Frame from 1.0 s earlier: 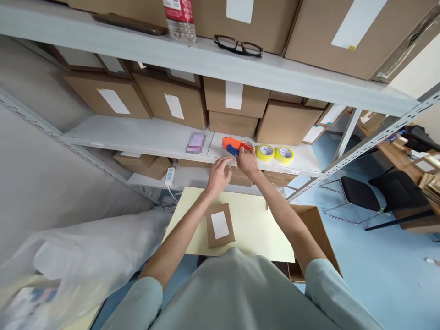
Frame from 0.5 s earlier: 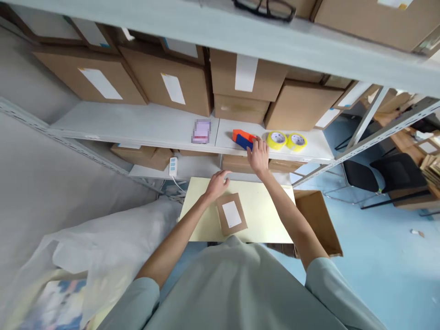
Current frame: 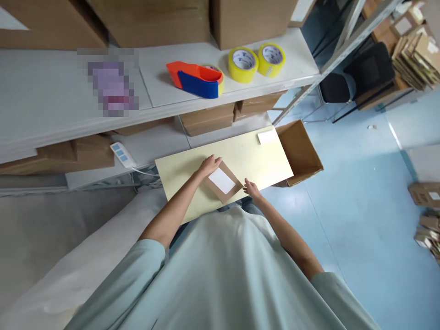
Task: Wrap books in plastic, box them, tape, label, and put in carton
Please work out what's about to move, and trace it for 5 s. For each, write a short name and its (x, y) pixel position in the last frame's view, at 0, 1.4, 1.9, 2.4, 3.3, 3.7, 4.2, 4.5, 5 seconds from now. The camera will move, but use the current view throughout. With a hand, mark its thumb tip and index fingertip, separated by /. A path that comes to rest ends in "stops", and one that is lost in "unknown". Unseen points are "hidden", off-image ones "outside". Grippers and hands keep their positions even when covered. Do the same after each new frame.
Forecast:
small sealed cardboard box: (223, 181) (223, 180) (225, 185) (236, 166) (243, 164) stops
left hand: (221, 159)/(216, 157) (217, 181)/(210, 189) (214, 187)/(212, 189) (229, 182)/(222, 180) (253, 148)/(248, 139) (258, 144)/(251, 135) (262, 139)/(257, 135) (263, 134)/(260, 135) (259, 135)/(257, 136)
right hand: (244, 176)/(241, 182) (237, 173)/(241, 184) (240, 179)/(244, 189) (255, 170)/(253, 165) (272, 137)/(271, 137) (270, 138)/(269, 137) (270, 138)/(269, 137) (272, 137)/(271, 136) (275, 134)/(273, 136)

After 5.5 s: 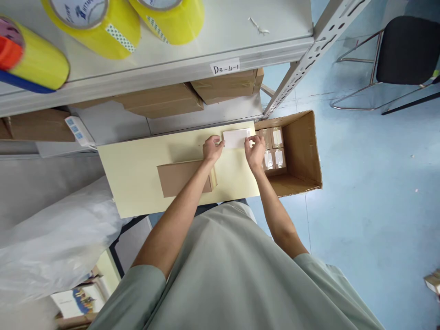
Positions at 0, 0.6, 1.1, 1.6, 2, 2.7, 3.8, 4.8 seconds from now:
white adhesive label: (236, 138) (214, 140) (213, 140) (212, 141) (184, 135) (176, 184) (177, 192) (90, 244)
left hand: (225, 140)/(223, 139) (209, 132)/(206, 140) (201, 133)/(201, 137) (199, 135)/(201, 139) (169, 129)/(171, 136) (150, 182)/(164, 183) (164, 217)/(169, 219) (93, 246)/(101, 246)
right hand: (248, 138)/(246, 140) (227, 131)/(227, 142) (225, 133)/(226, 141) (224, 132)/(226, 141) (225, 133)/(225, 141) (185, 177)/(204, 180) (191, 183)/(204, 180) (89, 245)/(104, 244)

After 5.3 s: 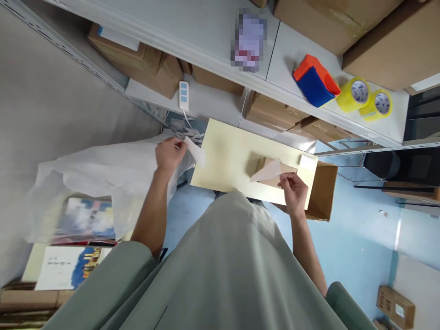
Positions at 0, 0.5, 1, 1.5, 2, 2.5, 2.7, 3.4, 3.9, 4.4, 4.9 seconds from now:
white adhesive label: (267, 171) (260, 167) (280, 175) (297, 174) (296, 180) (285, 178) (281, 174) (276, 173) stops
left hand: (185, 145)/(184, 145) (212, 131)/(206, 123) (278, 170)/(266, 168) (292, 174)/(281, 175) (295, 180)/(284, 181) (279, 175)/(270, 176) (273, 172)/(268, 173) (267, 170)/(266, 173) stops
right hand: (281, 174)/(279, 178) (272, 172)/(271, 177) (282, 175)/(278, 180) (294, 184)/(287, 184) (306, 182)/(298, 185) (299, 181)/(294, 187) (291, 178)/(290, 184) (286, 178)/(284, 181) (283, 179)/(283, 181) (274, 176)/(273, 176) (270, 177)/(269, 178)

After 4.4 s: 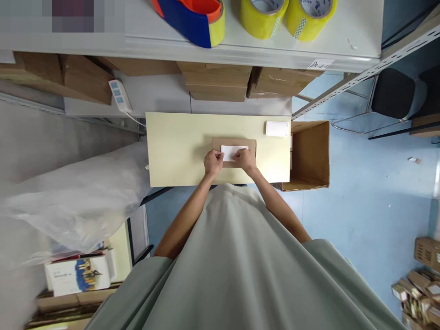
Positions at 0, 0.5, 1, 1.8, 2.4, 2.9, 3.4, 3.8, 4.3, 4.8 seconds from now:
small sealed cardboard box: (234, 152) (234, 152) (234, 152) (234, 153) (240, 154) (253, 174) (273, 202) (298, 218) (321, 209) (336, 183)
left hand: (222, 153)/(222, 156) (222, 153)/(222, 156) (222, 155)/(223, 158) (220, 161)/(214, 158) (218, 164)/(217, 165) (235, 178)/(229, 172) (257, 208)/(254, 204) (286, 223)/(281, 220) (308, 214)/(302, 211) (325, 194)/(320, 191)
right hand: (234, 156)/(234, 157) (229, 159)/(229, 161) (227, 152)/(226, 153) (245, 158)/(246, 166) (258, 170)/(257, 161) (274, 175)/(271, 169) (299, 204)/(291, 195) (321, 219)/(314, 212) (345, 214)/(335, 208) (357, 179)/(346, 181)

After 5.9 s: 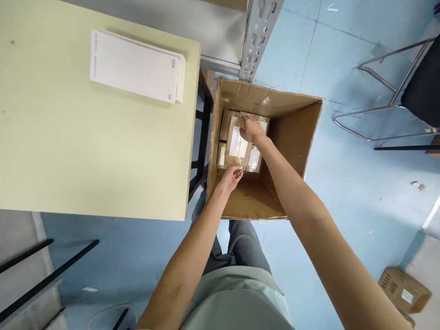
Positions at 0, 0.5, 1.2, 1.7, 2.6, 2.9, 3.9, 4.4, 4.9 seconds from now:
left hand: (240, 165)/(238, 164) (243, 186)/(238, 178) unknown
right hand: (237, 129)/(237, 117) (245, 165)/(242, 147) outside/(207, 323) unknown

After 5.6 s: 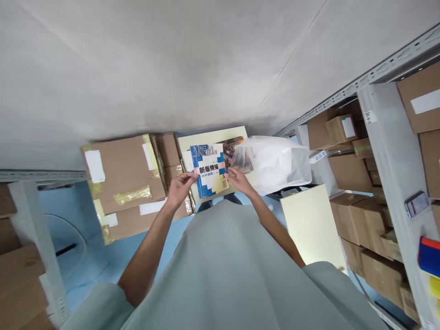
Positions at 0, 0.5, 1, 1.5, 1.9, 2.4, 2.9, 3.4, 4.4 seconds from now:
blue and white textbook: (209, 170) (217, 183) (267, 210) (316, 238) (343, 255) (356, 256) (350, 252) (361, 252) (367, 257)
left hand: (200, 174)/(198, 178) (201, 184)/(200, 186) (262, 210)/(253, 204) (314, 255)/(313, 237) (343, 248)/(329, 237) (370, 266)/(350, 252) (356, 272)/(347, 259) (366, 253)/(353, 239) (373, 252)/(364, 245)
right hand: (223, 173)/(222, 168) (232, 189)/(235, 184) (282, 226)/(284, 220) (321, 245)/(310, 244) (368, 281)/(351, 265) (372, 274)/(354, 259) (365, 263)/(345, 254) (385, 274)/(368, 258) (390, 278)/(379, 262)

